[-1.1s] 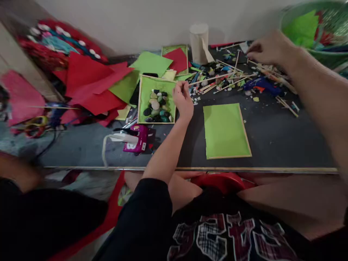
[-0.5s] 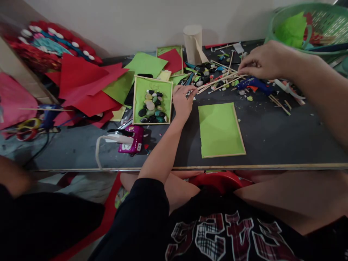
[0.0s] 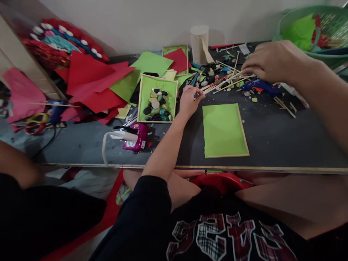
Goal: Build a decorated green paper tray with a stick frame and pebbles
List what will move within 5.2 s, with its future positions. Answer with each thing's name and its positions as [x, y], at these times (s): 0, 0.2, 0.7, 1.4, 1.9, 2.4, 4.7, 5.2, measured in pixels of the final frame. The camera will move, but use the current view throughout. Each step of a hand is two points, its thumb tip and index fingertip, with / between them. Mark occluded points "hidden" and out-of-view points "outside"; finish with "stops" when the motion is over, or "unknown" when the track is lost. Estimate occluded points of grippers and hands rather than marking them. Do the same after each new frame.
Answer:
long wooden stick: [220, 83] [222, 82] [223, 93] [216, 105] [204, 129] [209, 125] [217, 114] [220, 115]
blue hot glue gun: [261, 86] [261, 86] [261, 86] [261, 86] [261, 86] [261, 86] hidden [249, 89]
left hand: [202, 96]/[202, 97] [200, 91]/[199, 95] [203, 93]/[200, 95] [201, 83]/[199, 82] [213, 94]/[214, 101] [208, 101]/[209, 101] [225, 100]/[228, 108] [230, 104]/[232, 107]
right hand: [243, 70]/[243, 70] [246, 72]/[243, 72] [244, 91]/[239, 94] [230, 114]/[227, 106] [231, 116]/[245, 121] [238, 108]/[241, 112] unknown

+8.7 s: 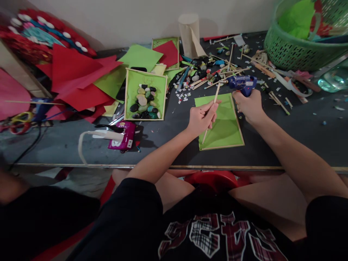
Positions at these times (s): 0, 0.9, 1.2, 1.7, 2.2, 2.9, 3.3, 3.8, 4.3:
blue hot glue gun: [243, 84] [243, 84] [243, 84] [246, 82] [250, 78] [256, 70] stops
left hand: [219, 104]/[225, 103] [218, 103]/[224, 104] [218, 102]/[224, 104] [215, 100]/[221, 100] [215, 97]/[221, 102] [218, 99]/[220, 107] stops

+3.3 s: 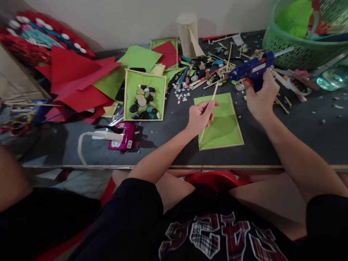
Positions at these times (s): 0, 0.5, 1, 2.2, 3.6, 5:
long wooden stick: [209, 112] [209, 111] [209, 111] [199, 113] [198, 124] [198, 124]
blue hot glue gun: [253, 70] [252, 69] [252, 70] [252, 73] [250, 73] [218, 77]
left hand: [219, 100]/[220, 108] [218, 99]/[220, 107] [217, 97]/[219, 107] [205, 118]/[204, 119] [203, 132]/[201, 137] [191, 104]/[192, 102]
right hand: [244, 83]/[251, 75] [243, 82]/[250, 76] [242, 80]/[249, 78] [242, 83]/[251, 78] [242, 85]/[252, 72] [215, 84]/[221, 77]

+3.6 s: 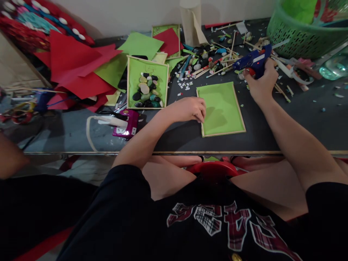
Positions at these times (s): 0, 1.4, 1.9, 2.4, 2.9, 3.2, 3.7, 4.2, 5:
blue hot glue gun: [254, 61] [222, 65] [217, 70] [238, 66] [239, 68] [239, 68] [239, 68] [239, 68] [240, 55]
left hand: [205, 121]/[203, 126] [193, 93]/[194, 92] [195, 96]/[200, 96] [198, 95]/[195, 96] [198, 97]/[199, 96] [197, 97]/[199, 97] [198, 96]/[199, 98] [199, 96]/[200, 95] [197, 96]/[201, 96]
right hand: [245, 74]/[255, 60] [218, 73]/[224, 67] [215, 79]/[220, 70] [231, 72]/[241, 65] [192, 88]/[194, 86] [194, 87]/[195, 88] [197, 80]/[199, 84] [231, 50]/[240, 43] [238, 70]/[246, 59]

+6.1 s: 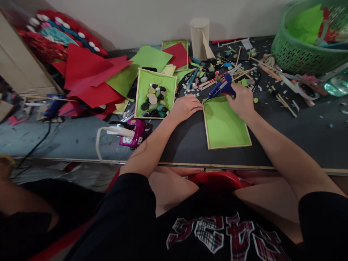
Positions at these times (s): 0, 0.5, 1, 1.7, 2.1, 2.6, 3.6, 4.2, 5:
blue hot glue gun: [223, 87] [224, 86] [227, 85] [233, 80] [234, 80] [256, 70] [282, 63] [286, 61] [289, 60]
thin wooden stick: [229, 83] [229, 83] [229, 83] [229, 83] [229, 83] [229, 83] [229, 83] [229, 83] [217, 81]
left hand: [203, 108]/[203, 108] [203, 107]/[204, 109] [204, 107]/[205, 109] [202, 105]/[204, 106] [202, 105]/[205, 104] [201, 105]/[205, 103] [199, 100]/[202, 100] [211, 86]/[209, 87] [198, 87]/[195, 90]
right hand: [227, 96]/[225, 84] [224, 95]/[226, 84] [227, 93]/[231, 84] [230, 90]/[236, 85] [233, 90]/[237, 84] [252, 82]/[258, 74] [268, 70]/[279, 57] [276, 67]/[286, 54] [276, 63]/[284, 56]

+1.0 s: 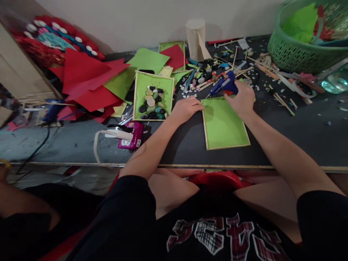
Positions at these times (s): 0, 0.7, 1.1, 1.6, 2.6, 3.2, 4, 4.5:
blue hot glue gun: [224, 85] [230, 80] [231, 80] [253, 70] [278, 61] [282, 60] [285, 59] [287, 58]
thin wooden stick: [227, 82] [227, 82] [227, 82] [227, 82] [227, 82] [227, 82] [214, 81] [219, 87]
left hand: [202, 108]/[203, 109] [200, 106]/[202, 107] [200, 106]/[203, 105] [199, 106]/[203, 104] [197, 101]/[200, 100] [208, 86]/[207, 87] [196, 88]/[193, 91] [197, 90]/[198, 91]
right hand: [225, 93]/[229, 84] [228, 90]/[233, 85] [231, 90]/[235, 84] [249, 82]/[255, 73] [265, 69]/[275, 56] [272, 66]/[282, 53] [272, 62]/[280, 55] [274, 66]/[286, 57]

